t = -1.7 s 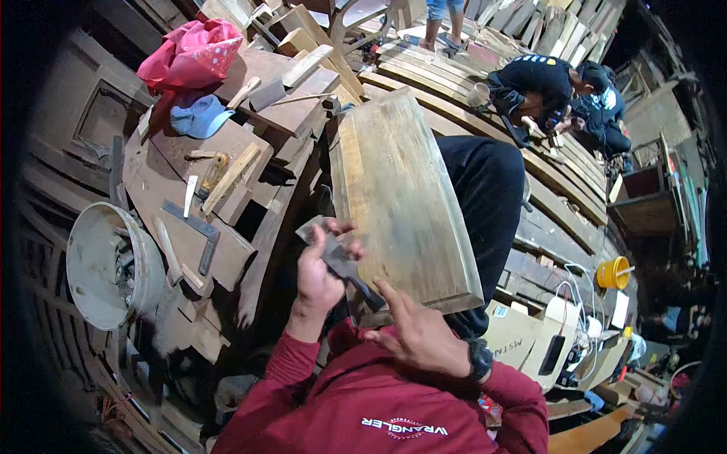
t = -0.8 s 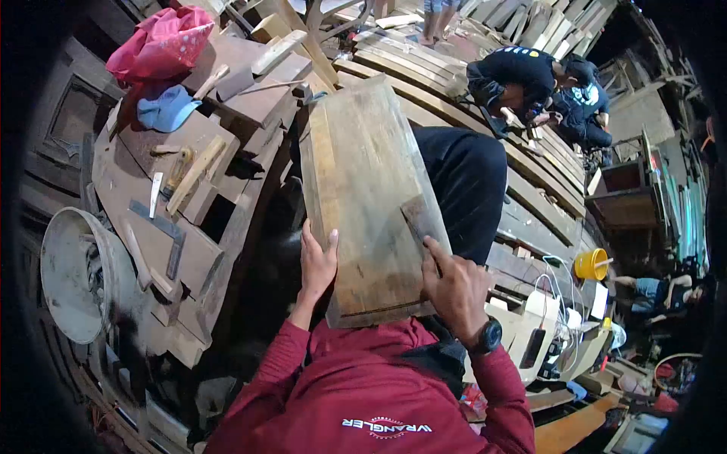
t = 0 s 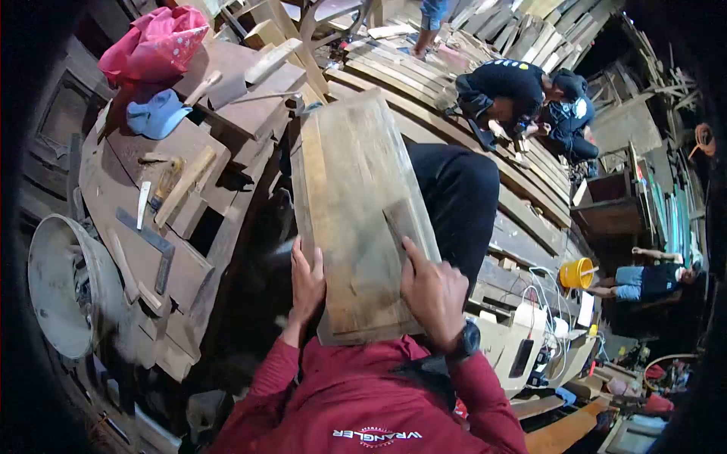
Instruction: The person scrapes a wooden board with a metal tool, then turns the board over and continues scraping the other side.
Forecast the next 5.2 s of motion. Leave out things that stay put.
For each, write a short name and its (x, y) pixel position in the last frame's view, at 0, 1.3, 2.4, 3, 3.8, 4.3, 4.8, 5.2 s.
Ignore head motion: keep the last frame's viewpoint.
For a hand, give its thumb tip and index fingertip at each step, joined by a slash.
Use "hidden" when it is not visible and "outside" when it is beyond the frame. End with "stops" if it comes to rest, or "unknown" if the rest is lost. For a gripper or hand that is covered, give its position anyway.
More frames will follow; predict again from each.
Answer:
metal scraper with dark handle: (406, 235) (408, 202) (411, 278) (391, 258) (381, 240) (385, 220) (391, 214) (397, 206)
left hand: (317, 250)/(300, 236) (318, 251)/(302, 238) (317, 250)/(305, 236) (318, 253)/(301, 240) (302, 258)/(301, 252) (307, 257)/(301, 247) (303, 251)/(306, 245) (300, 248)/(316, 247)
right hand: (409, 262)/(411, 240) (411, 229)/(409, 217) (407, 301)/(410, 283) (398, 300)/(398, 279) (385, 278)/(386, 261) (391, 241)/(391, 225) (396, 235)/(395, 216) (400, 222)/(400, 207)

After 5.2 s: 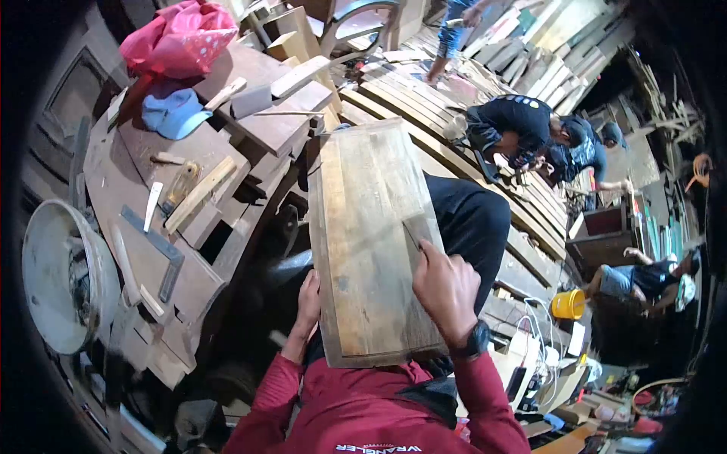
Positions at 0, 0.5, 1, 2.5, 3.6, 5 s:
metal scraper with dark handle: (421, 241) (405, 257) (387, 252) (387, 328) (394, 355) (368, 351)
right hand: (425, 256)/(424, 241) (408, 282)/(410, 265) (395, 284)/(392, 269) (395, 359)/(389, 332) (409, 381)/(399, 364) (387, 379)/(378, 362)

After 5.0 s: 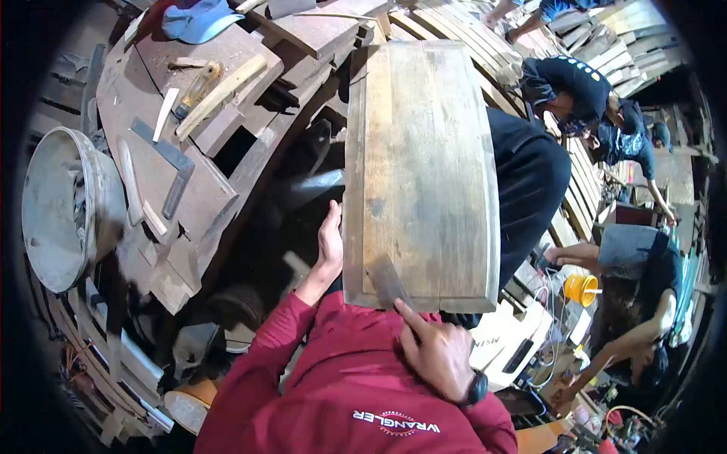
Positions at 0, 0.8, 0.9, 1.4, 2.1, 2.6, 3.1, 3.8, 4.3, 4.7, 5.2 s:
metal scraper with dark handle: (394, 294) (391, 281) (394, 289) (386, 268) (407, 285) (400, 264) (386, 235) (394, 286) (382, 263) (379, 290) (387, 278)
right hand: (410, 331)/(404, 308) (402, 315)/(400, 291) (407, 321)/(401, 298) (401, 313)/(397, 288) (412, 316)/(409, 292) (408, 299)/(405, 272) (399, 280)/(397, 256) (403, 323)/(399, 294) (390, 304)/(390, 275) (390, 327)/(385, 298) (396, 314)/(391, 284)

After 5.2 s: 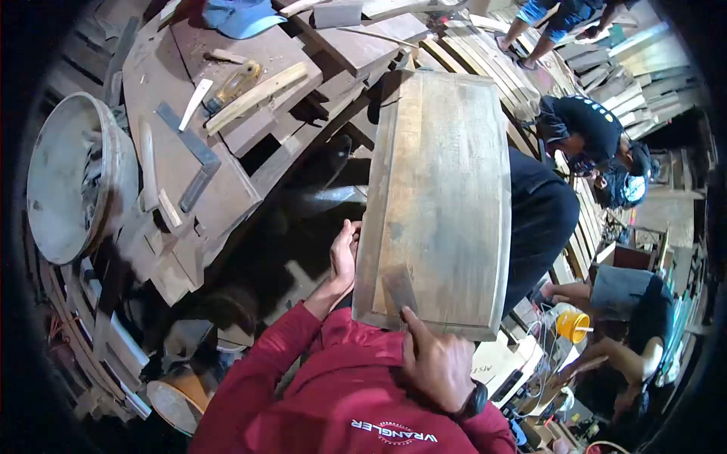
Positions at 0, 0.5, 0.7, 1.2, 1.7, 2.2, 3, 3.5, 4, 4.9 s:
metal scraper with dark handle: (403, 301) (405, 289) (399, 290) (397, 290) (401, 252) (404, 242) (420, 263) (442, 246) (461, 245) (502, 210)
left hand: (344, 220)/(368, 225) (345, 219)/(369, 227) (344, 220)/(368, 226) (344, 219)/(367, 225) (358, 226)/(375, 233) (360, 227)/(371, 232) (361, 226)/(371, 231) (361, 225)/(374, 230) (377, 228)/(380, 224) (374, 240)/(396, 235)
right hand: (408, 335)/(407, 306) (408, 324)/(409, 300) (400, 328)/(402, 302) (396, 324)/(397, 295) (405, 296)/(407, 270) (404, 280)/(407, 259) (425, 304)/(427, 281) (446, 282)/(446, 260) (464, 276)/(465, 246) (506, 235)/(504, 210)

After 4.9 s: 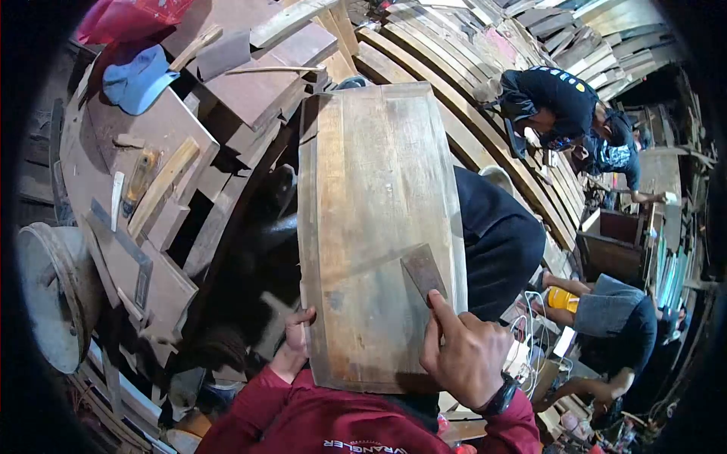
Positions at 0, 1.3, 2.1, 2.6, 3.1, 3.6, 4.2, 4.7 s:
metal scraper with dark handle: (431, 285) (437, 238) (439, 249) (445, 250) (440, 220) (418, 222) (402, 257) (391, 252)
left hand: (309, 308)/(334, 293) (327, 315)/(342, 295) stops
right hand: (436, 315)/(433, 286) (445, 293)/(445, 256) (441, 292)/(443, 257) (451, 284)/(449, 252) (445, 261)/(442, 234) (429, 269)/(426, 236) (411, 304)/(407, 268) (401, 288)/(398, 254)

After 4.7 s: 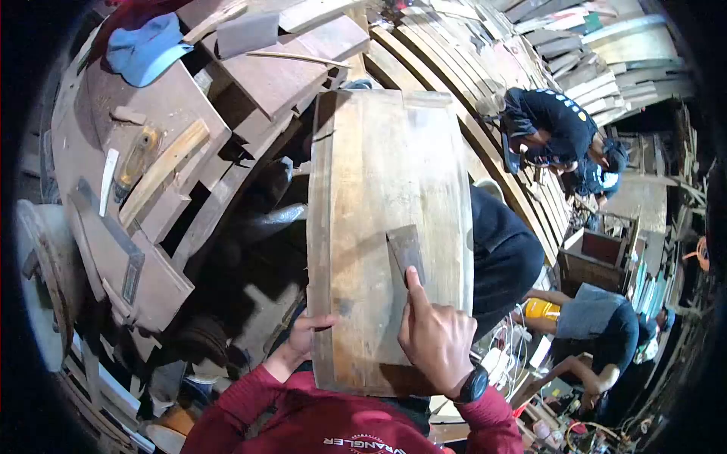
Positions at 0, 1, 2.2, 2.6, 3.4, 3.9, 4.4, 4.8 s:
rectangular wooden board: (390, 239) (389, 244) (388, 249) (387, 248) (391, 254) (394, 259) stops
metal scraper with dark handle: (409, 263) (381, 297) (367, 261) (359, 268) (339, 322) (332, 325) (336, 286) (338, 279)
left hand: (331, 318)/(345, 301) (302, 287)/(340, 282) stops
right hand: (416, 299)/(415, 266) (384, 342)/(387, 305) (366, 306)/(369, 271) (356, 315)/(360, 275) (339, 364)/(344, 322) (331, 364)/(338, 324) (334, 331)/(342, 291) (333, 310)/(340, 274)

